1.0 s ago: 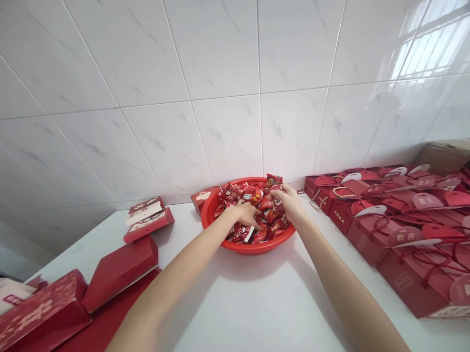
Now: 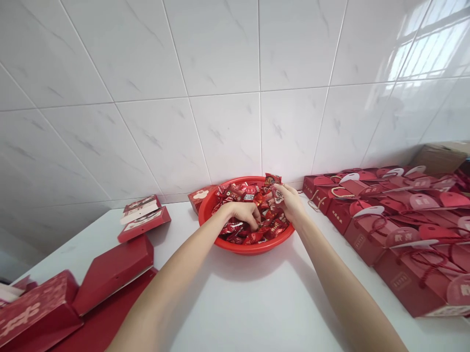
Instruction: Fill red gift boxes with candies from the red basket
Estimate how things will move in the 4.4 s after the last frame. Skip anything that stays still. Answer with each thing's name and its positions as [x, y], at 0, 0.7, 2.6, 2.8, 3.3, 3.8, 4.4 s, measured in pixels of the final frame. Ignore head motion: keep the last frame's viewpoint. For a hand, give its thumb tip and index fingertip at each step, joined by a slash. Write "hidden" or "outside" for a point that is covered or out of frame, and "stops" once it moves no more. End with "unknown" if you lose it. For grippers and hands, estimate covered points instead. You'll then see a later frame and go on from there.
left hand: [254, 231]/[255, 231] [263, 201]/[257, 205] [253, 230]/[259, 229] [255, 215]/[256, 216] [275, 225]/[275, 216] [265, 225]/[273, 216] [258, 213]/[265, 219]
right hand: [272, 185]/[274, 189] [271, 181]/[272, 189] [276, 189]/[280, 189] [276, 189]/[280, 188] stops

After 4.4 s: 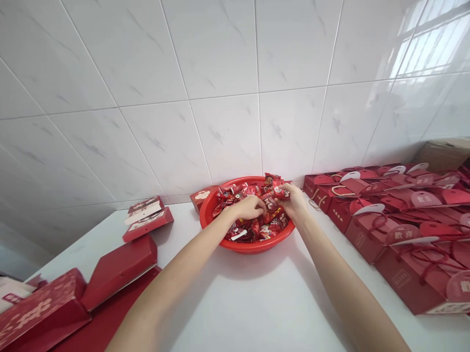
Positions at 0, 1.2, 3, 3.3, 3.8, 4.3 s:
red gift box with oval window: [121, 269] [121, 269] hidden [229, 272] [257, 280] [250, 295]
handful of red wrapped candies: [280, 193] [272, 196] [265, 201] [270, 200] [268, 187] [243, 226]
left hand: [259, 212]/[265, 218] [261, 197]/[267, 192] unknown
right hand: [278, 188]/[283, 187] [266, 189]/[269, 190] [262, 198]/[264, 193] [263, 196]/[266, 192] [268, 183]/[277, 187] [248, 222]/[245, 220]

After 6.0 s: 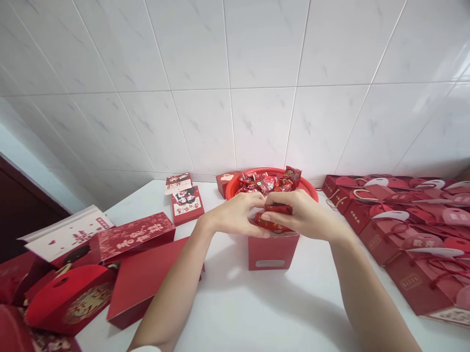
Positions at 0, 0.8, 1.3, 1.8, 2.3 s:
red gift box with oval window: [272, 246] [267, 248] [263, 240] [261, 219] [282, 220]
left hand: [270, 234]/[274, 220] [264, 243]/[265, 224] [256, 214]/[270, 207] [253, 185]/[255, 176] [260, 188]/[261, 186]
right hand: [266, 216]/[269, 222] [261, 217]/[262, 225] [276, 199]/[276, 198] [275, 199]/[266, 187] [287, 178]/[281, 184]

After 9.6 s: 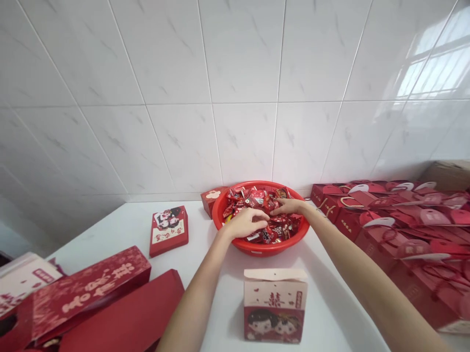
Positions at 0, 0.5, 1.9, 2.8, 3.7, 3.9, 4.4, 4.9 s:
bunch of red and gold wrapped candies: hidden hidden [261, 209] [257, 207] [254, 206] [255, 207] [261, 226] [257, 237]
red polka-dot candy packet: hidden hidden hidden hidden [274, 205] [268, 199] [273, 216] [273, 231]
left hand: [267, 225]/[272, 223] [266, 225]/[272, 223] [260, 210]/[261, 203] [266, 215]/[260, 198] [265, 213]/[256, 195] [271, 217]/[265, 197] [284, 238]/[279, 222] [275, 252]/[268, 208]
right hand: [271, 217]/[270, 205] [273, 216]/[272, 204] [269, 215]/[261, 203] [265, 206]/[262, 199] [274, 212]/[272, 210] [269, 204]/[265, 203] [273, 218]/[291, 226] [274, 239]/[273, 243]

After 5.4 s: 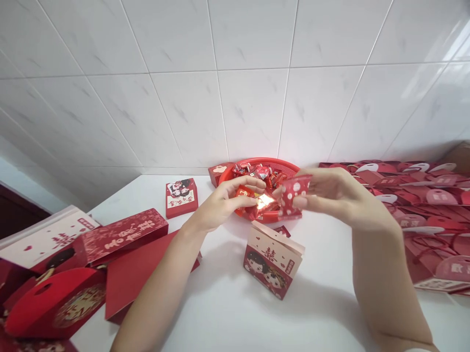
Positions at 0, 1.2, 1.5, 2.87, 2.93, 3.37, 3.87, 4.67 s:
cream and red cartoon couple gift box: [272, 260] [272, 260] [268, 268] [266, 234] stops
bunch of red and gold wrapped candies: [255, 199] [255, 225] [256, 224] [262, 208] [262, 209] [261, 207] [253, 204] [252, 199]
red polka-dot candy packet: [294, 195] [291, 225] [290, 231] [278, 204] [278, 204] [277, 206] [276, 202] [275, 200]
left hand: [259, 199]/[265, 188] [256, 225]/[278, 209] [261, 223]/[278, 223] [259, 197]/[276, 193] [259, 198]/[275, 193] [256, 195]/[280, 192] [256, 207]/[261, 205] [248, 208]/[268, 212]

